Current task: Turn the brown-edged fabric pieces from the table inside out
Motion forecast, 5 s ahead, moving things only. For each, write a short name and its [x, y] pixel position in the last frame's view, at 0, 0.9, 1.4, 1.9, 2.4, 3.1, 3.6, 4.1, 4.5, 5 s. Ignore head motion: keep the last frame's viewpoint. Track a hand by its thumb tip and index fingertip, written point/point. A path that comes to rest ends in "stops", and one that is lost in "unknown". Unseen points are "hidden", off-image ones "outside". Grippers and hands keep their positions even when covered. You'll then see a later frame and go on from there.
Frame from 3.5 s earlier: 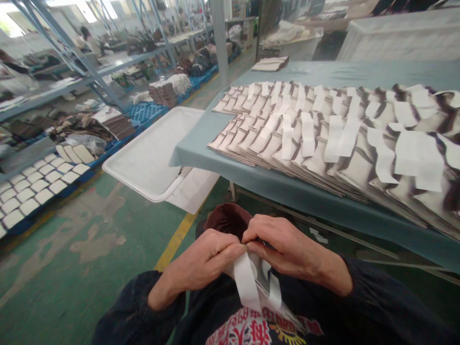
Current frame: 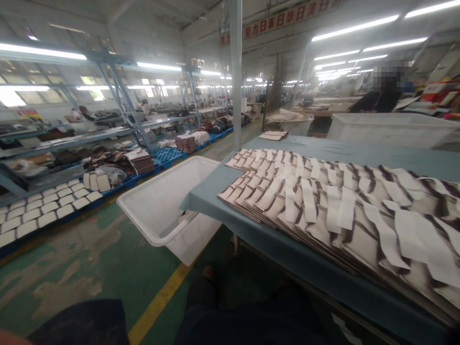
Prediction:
brown-edged cream fabric piece: [230, 191] [230, 191] [230, 191] [230, 191] [233, 191] [220, 195] [204, 232] [254, 289] [259, 299] [261, 323]

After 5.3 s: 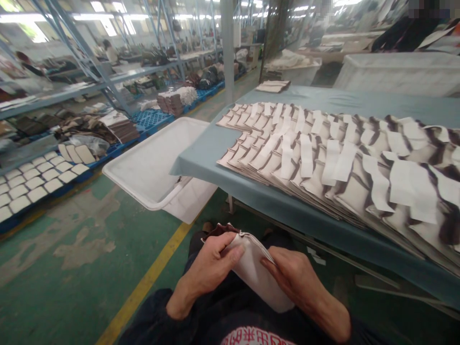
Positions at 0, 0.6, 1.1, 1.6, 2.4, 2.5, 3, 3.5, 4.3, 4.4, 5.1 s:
brown-edged cream fabric piece: [252, 262] [249, 251] [252, 259] [260, 279] [256, 281] [256, 279] [262, 274] [261, 273] [272, 282] [271, 281] [265, 269]
left hand: [242, 247]/[243, 256] [240, 249]/[246, 254] [251, 259]/[256, 265] [258, 262]/[257, 273] [250, 252]/[250, 264] [251, 252]/[253, 262] [254, 258]/[265, 257] [256, 260]/[262, 268] [261, 260]/[267, 267] [261, 260]/[264, 268] [260, 250]/[263, 260]
right hand: [263, 256]/[269, 271] [256, 246]/[257, 241] [255, 257]/[260, 264] [257, 262]/[265, 267] [258, 257]/[260, 262] [260, 255]/[259, 259] [261, 251]/[262, 253] [262, 254]/[263, 258] [274, 252]/[274, 262] [269, 253]/[272, 264] [269, 252]/[268, 257]

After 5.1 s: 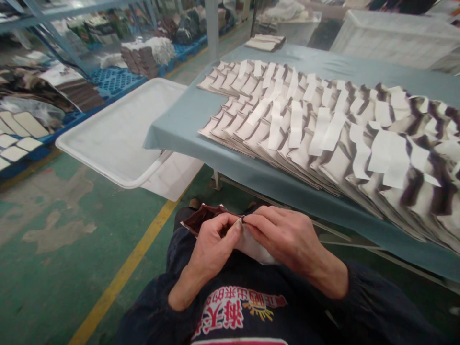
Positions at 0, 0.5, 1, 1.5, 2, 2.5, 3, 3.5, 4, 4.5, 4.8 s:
brown-edged cream fabric piece: [246, 240] [247, 244] [248, 247] [246, 243] [244, 237] [235, 238] [221, 237] [211, 224] [217, 241] [219, 227] [220, 232]
left hand: [242, 222]/[244, 231] [243, 226]/[249, 233] [245, 225]/[249, 233] [239, 231]/[243, 236] [240, 223]/[246, 227] [230, 223]/[235, 228] [222, 226]/[220, 234] [205, 218]/[207, 224] [210, 222]/[211, 230] [220, 202]/[215, 211] [223, 212]/[215, 220]
right hand: [250, 223]/[249, 227] [254, 224]/[254, 231] [256, 222]/[255, 228] [249, 227]/[253, 233] [245, 219]/[244, 225] [236, 226]/[240, 228] [221, 230]/[228, 235] [210, 233]/[210, 230] [216, 220]/[209, 215] [228, 198]/[224, 204] [230, 209]/[230, 214]

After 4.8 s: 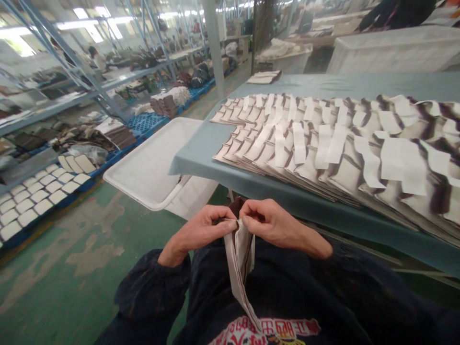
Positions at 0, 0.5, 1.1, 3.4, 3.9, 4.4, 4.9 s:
brown-edged cream fabric piece: [239, 251] [237, 252] [229, 248] [215, 194] stops
white fabric strip: [262, 140] [262, 140] [262, 140] [271, 140] [267, 126] [260, 127] [261, 128]
left hand: [240, 225]/[234, 233] [230, 225]/[228, 234] [231, 219]/[227, 226] unknown
right hand: [246, 224]/[246, 228] [242, 221]/[243, 226] [234, 225]/[235, 220] [275, 120]/[280, 120] [267, 95]/[267, 98] [262, 104]/[263, 103] [263, 105]/[265, 105]

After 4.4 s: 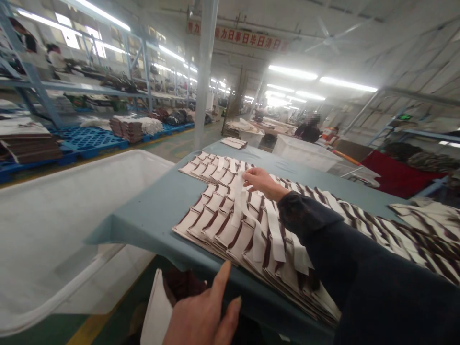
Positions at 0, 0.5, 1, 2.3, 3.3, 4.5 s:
brown-edged cream fabric piece: [167, 302] [167, 302] [167, 302] [167, 302] outside outside
white fabric strip: [238, 199] [239, 198] [237, 187] outside outside hidden
left hand: [226, 298]/[227, 265] [248, 245]/[251, 226] [245, 248]/[249, 229] outside/[216, 321] outside outside
right hand: [243, 178]/[245, 180] [243, 178]/[245, 180] [244, 161]/[243, 165] outside/[232, 333] outside outside

